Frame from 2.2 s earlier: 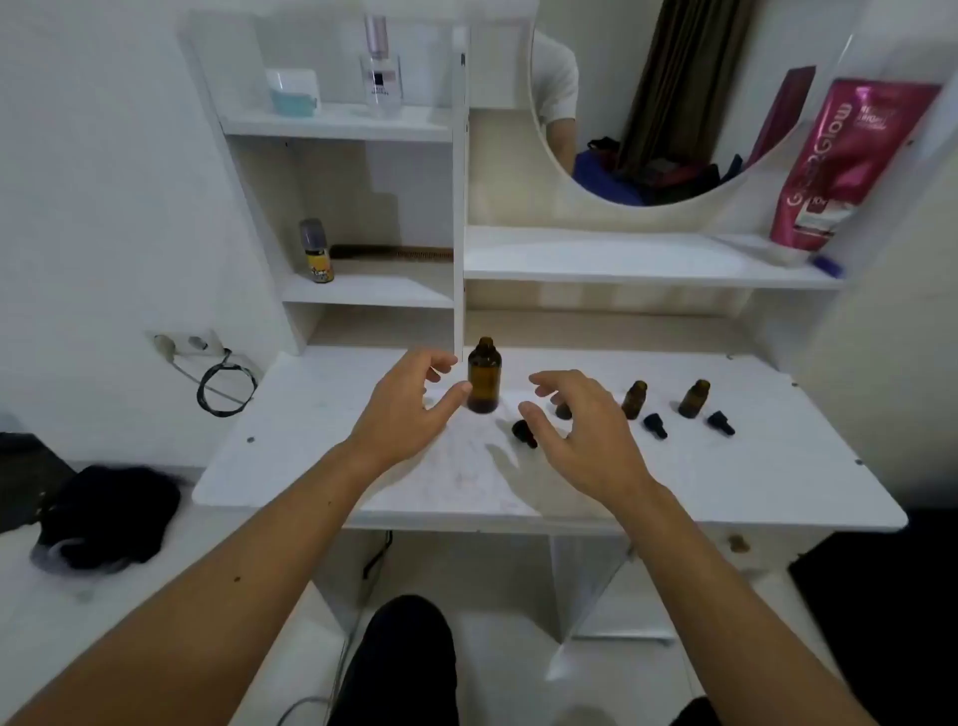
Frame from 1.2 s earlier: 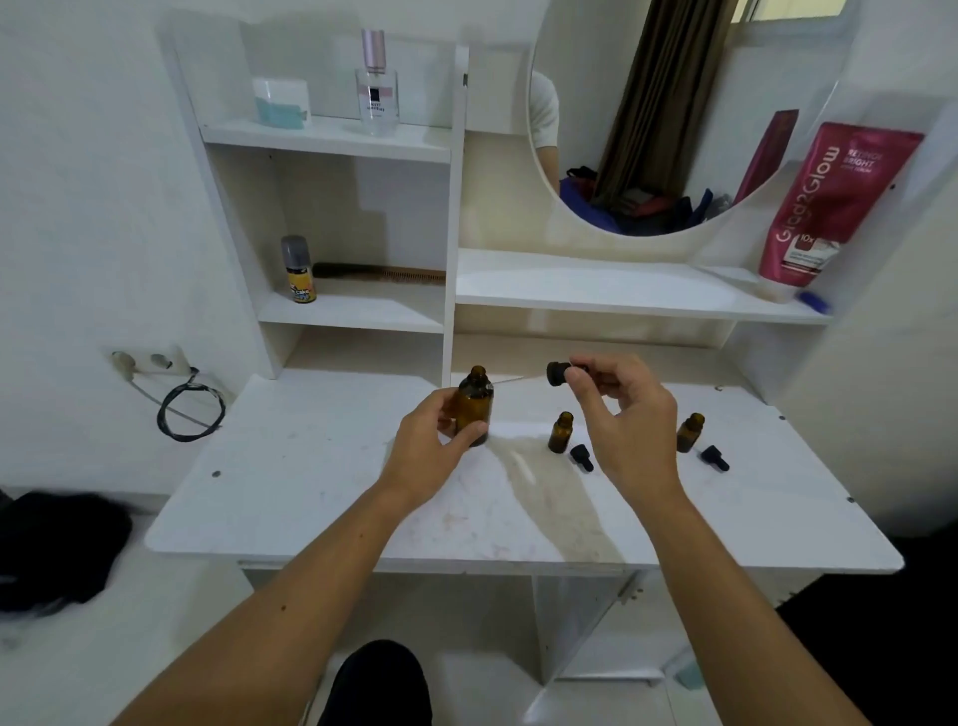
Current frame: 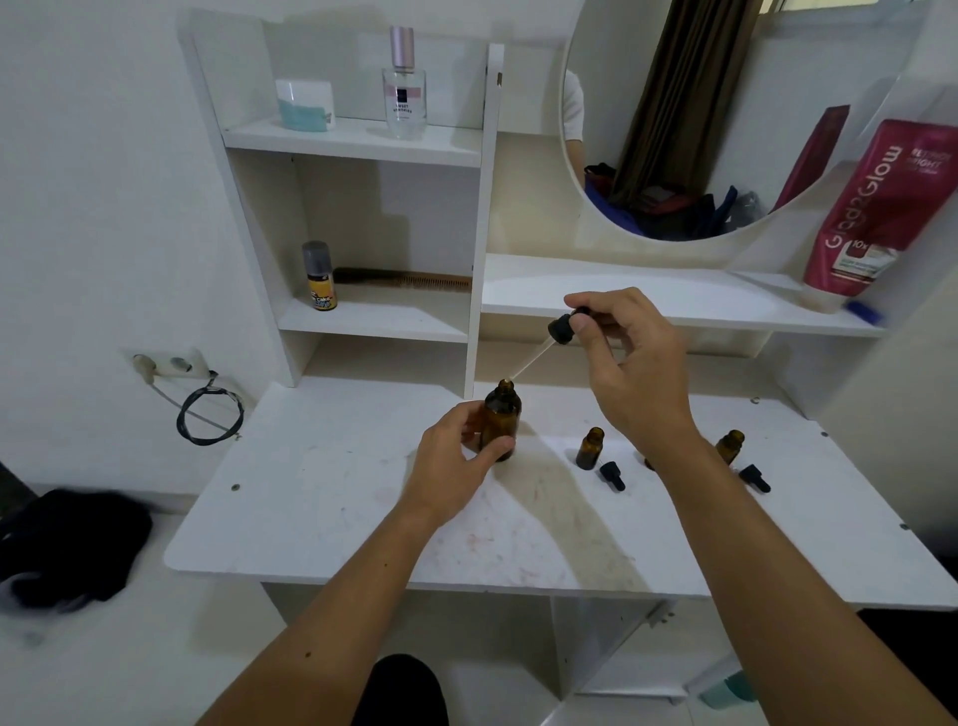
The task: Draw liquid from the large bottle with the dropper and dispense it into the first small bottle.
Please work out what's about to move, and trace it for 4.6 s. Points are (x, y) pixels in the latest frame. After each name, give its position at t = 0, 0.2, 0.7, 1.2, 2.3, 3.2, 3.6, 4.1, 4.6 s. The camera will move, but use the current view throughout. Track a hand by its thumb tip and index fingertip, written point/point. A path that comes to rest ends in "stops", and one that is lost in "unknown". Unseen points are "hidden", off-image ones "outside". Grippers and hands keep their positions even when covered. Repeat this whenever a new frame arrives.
large glass dropper with black cap: (560, 331) (549, 337) (506, 384) (507, 387) (659, 379) (631, 398) (642, 390) (633, 348) (552, 342)
left hand: (511, 438)/(491, 406) (511, 438)/(491, 406) (509, 438)/(492, 408) (509, 438)/(493, 409) (582, 479)/(559, 445) (602, 451)/(592, 433) (602, 452)/(592, 433) (570, 477)/(549, 452) (514, 447)/(478, 412)
right hand: (583, 319)/(573, 299) (569, 324)/(560, 304) (512, 369)/(513, 369) (513, 373)/(513, 374) (680, 363)/(676, 352) (641, 384)/(638, 383) (656, 378)/(652, 370) (656, 337)/(652, 324) (568, 330)/(567, 316)

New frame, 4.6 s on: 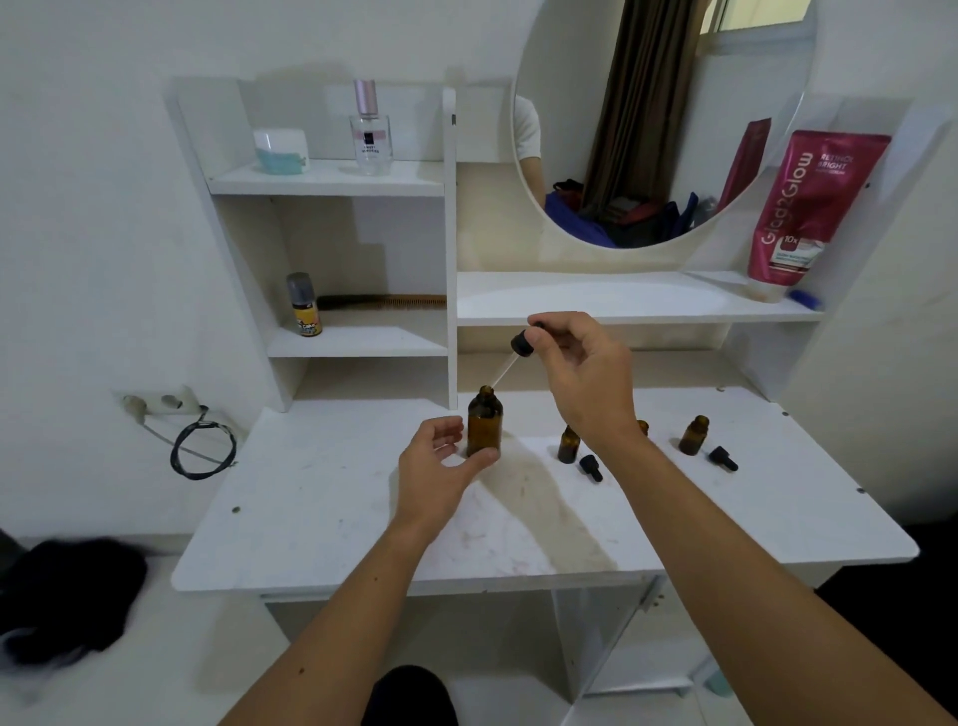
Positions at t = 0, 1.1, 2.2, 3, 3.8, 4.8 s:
large glass dropper with black cap: (521, 346) (488, 366) (617, 380) (595, 395) (558, 369) (491, 379)
left hand: (498, 448)/(462, 419) (498, 442)/(472, 417) (587, 455)/(558, 424) (583, 447)/(570, 429) (530, 471)/(511, 447) (501, 443)/(476, 419)
right hand: (534, 335)/(533, 322) (495, 351)/(491, 347) (632, 367)/(630, 359) (606, 378)/(604, 380) (573, 355)/(572, 347) (497, 364)/(499, 360)

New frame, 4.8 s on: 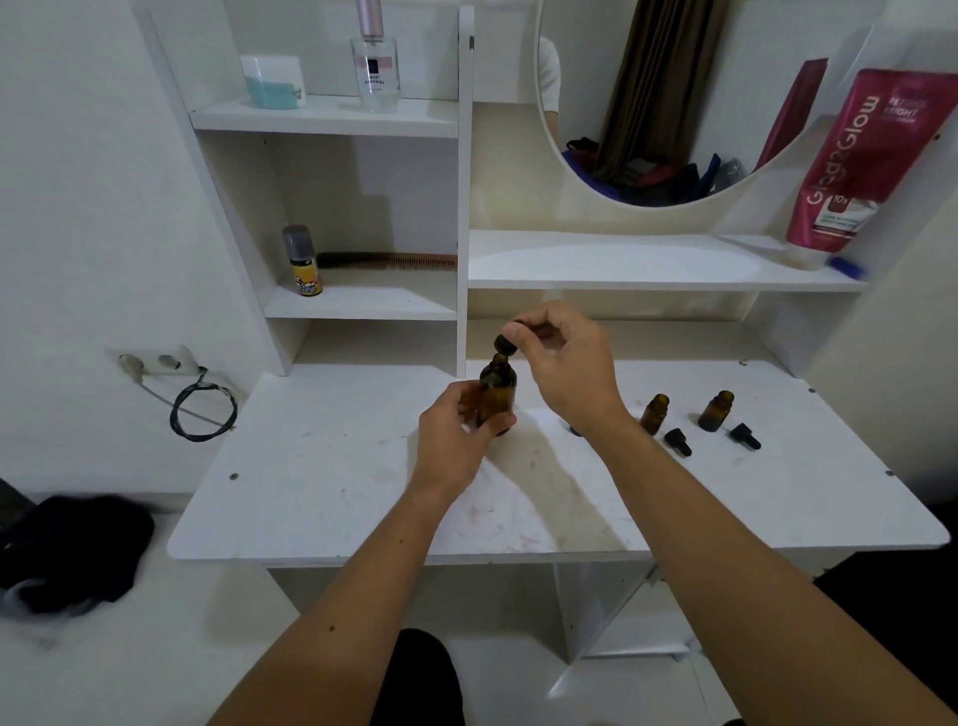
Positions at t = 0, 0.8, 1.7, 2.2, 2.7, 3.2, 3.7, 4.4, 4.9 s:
large glass dropper with black cap: (504, 346) (532, 313) (644, 346) (636, 344) (620, 362) (615, 367) (628, 335) (530, 306) (500, 364)
left hand: (512, 414)/(486, 388) (514, 413)/(486, 386) (583, 438)/(547, 409) (597, 419)/(581, 395) (597, 419)/(585, 402) (596, 418)/(584, 400) (591, 428)/(563, 396) (514, 415)/(475, 387) (510, 413)/(481, 386)
right hand: (511, 330)/(513, 326) (546, 295)/(545, 290) (666, 330)/(662, 324) (655, 329)/(652, 324) (634, 344)/(632, 346) (626, 349)/(624, 355) (647, 318)/(646, 309) (545, 289)/(543, 280) (507, 350)/(504, 339)

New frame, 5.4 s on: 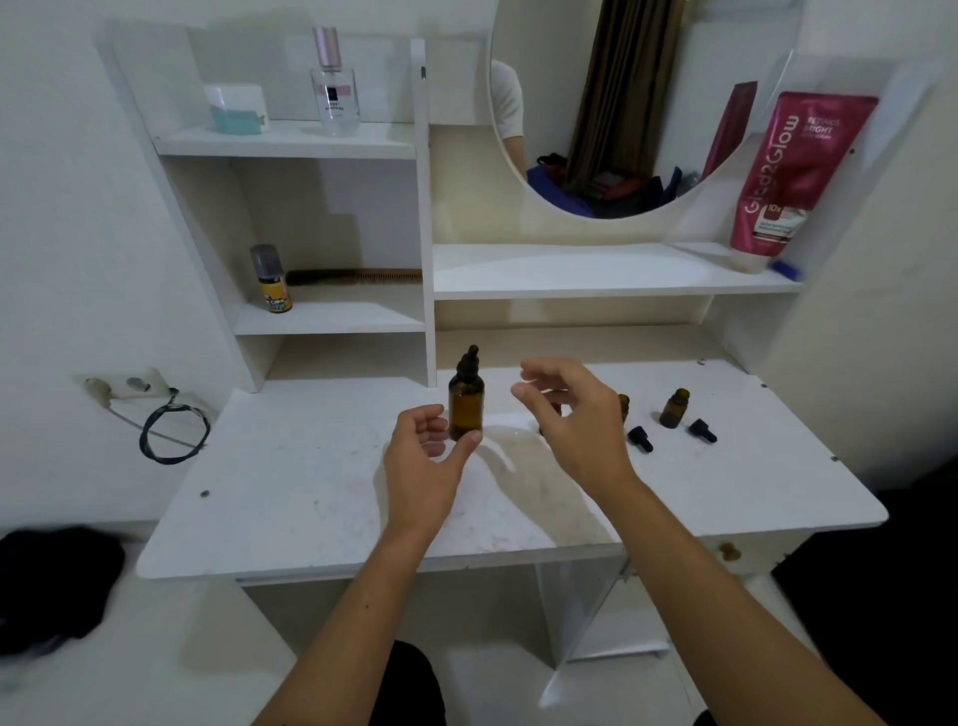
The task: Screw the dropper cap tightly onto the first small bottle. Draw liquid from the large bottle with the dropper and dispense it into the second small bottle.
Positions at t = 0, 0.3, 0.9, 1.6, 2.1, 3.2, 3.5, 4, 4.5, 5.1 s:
small black dropper cap: (571, 442) (571, 442) (578, 440) (583, 390) (554, 396) (553, 399) (553, 400) (553, 399) (552, 399) hidden
left hand: (477, 427)/(440, 405) (531, 444)/(514, 419) (554, 415)/(541, 391) (553, 423)/(545, 402) (551, 424)/(544, 403) (548, 426)/(546, 403) (549, 425)/(546, 403) (551, 424)/(546, 403) (548, 428)/(534, 397) (488, 429)/(446, 395)
right hand: (521, 387)/(527, 366) (570, 443)/(584, 422) (581, 445)/(588, 439) (599, 391)/(591, 373) (567, 393)/(552, 378) (552, 399)/(558, 390) (554, 400)/(562, 392) (557, 402)/(551, 392) (555, 397)/(563, 377) (474, 362)/(472, 345)

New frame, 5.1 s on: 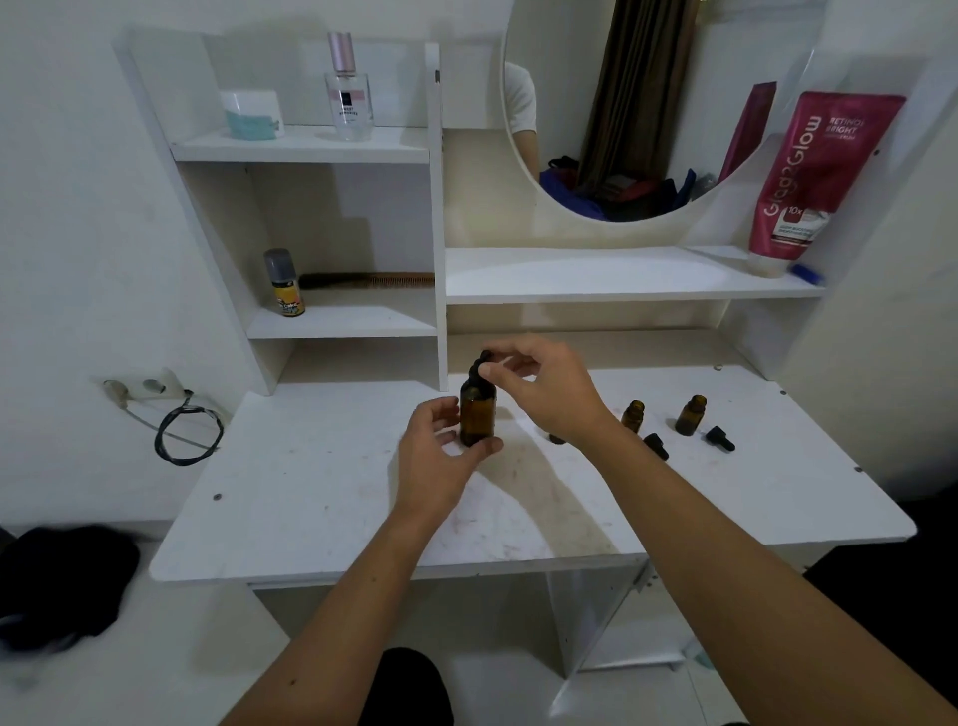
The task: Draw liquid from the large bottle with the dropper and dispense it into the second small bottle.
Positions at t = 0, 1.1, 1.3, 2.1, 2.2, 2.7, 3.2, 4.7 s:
large glass dropper with black cap: (481, 371) (500, 317) (521, 304) (655, 350) (669, 354) (679, 367) (662, 371) (521, 311)
left hand: (500, 435)/(457, 400) (493, 426)/(466, 396) (497, 426)/(464, 394) (613, 463)/(579, 433) (636, 461)/(602, 424) (645, 430)/(630, 406) (637, 427)/(629, 409) (484, 449)/(449, 417)
right hand: (486, 367)/(484, 350) (515, 301)/(510, 289) (537, 291)/(534, 277) (680, 339)/(677, 327) (696, 342)/(692, 331) (706, 357)/(702, 351) (681, 358)/(677, 356) (538, 298)/(536, 287)

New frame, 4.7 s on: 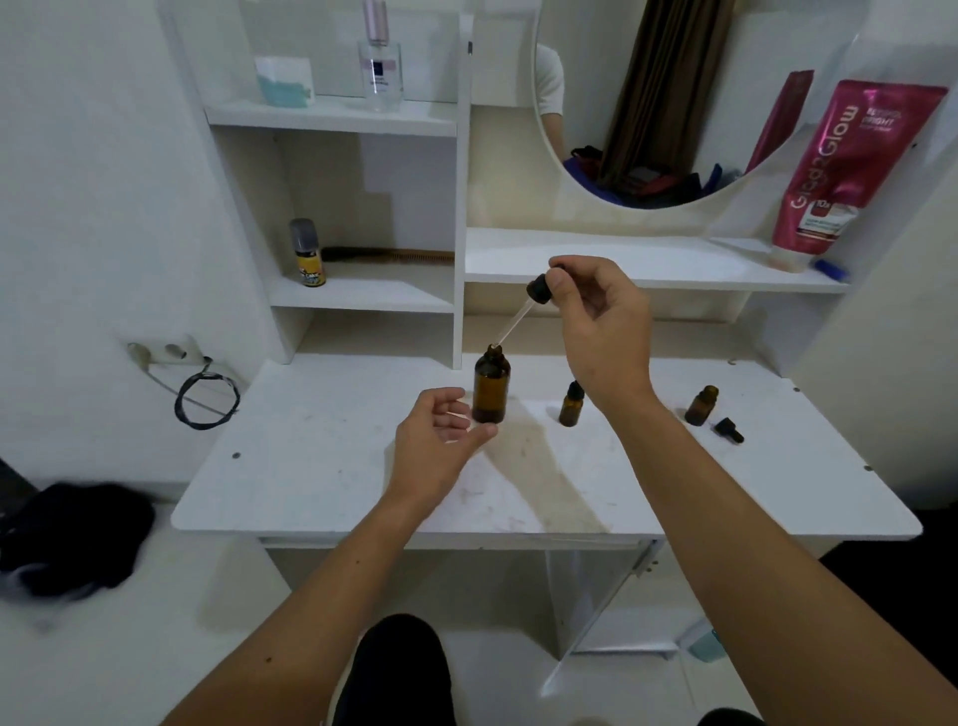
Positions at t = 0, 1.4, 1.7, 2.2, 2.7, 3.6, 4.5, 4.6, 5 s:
large glass dropper with black cap: (539, 290) (507, 309) (550, 279) (693, 340) (713, 347) (663, 369) (692, 318) (666, 312) (543, 284)
left hand: (494, 424)/(462, 393) (502, 401)/(476, 375) (505, 404)/(466, 373) (633, 445)/(603, 421) (661, 418)/(631, 386) (644, 408)/(640, 394) (636, 450)/(617, 415) (612, 448)/(597, 419) (502, 403)/(465, 383)
right hand: (558, 276)/(556, 265) (518, 293)/(515, 285) (568, 261)/(567, 253) (715, 326)/(712, 319) (735, 335)/(731, 329) (672, 352)/(668, 358) (716, 304)/(713, 294) (691, 295)/(686, 285) (561, 267)/(558, 256)

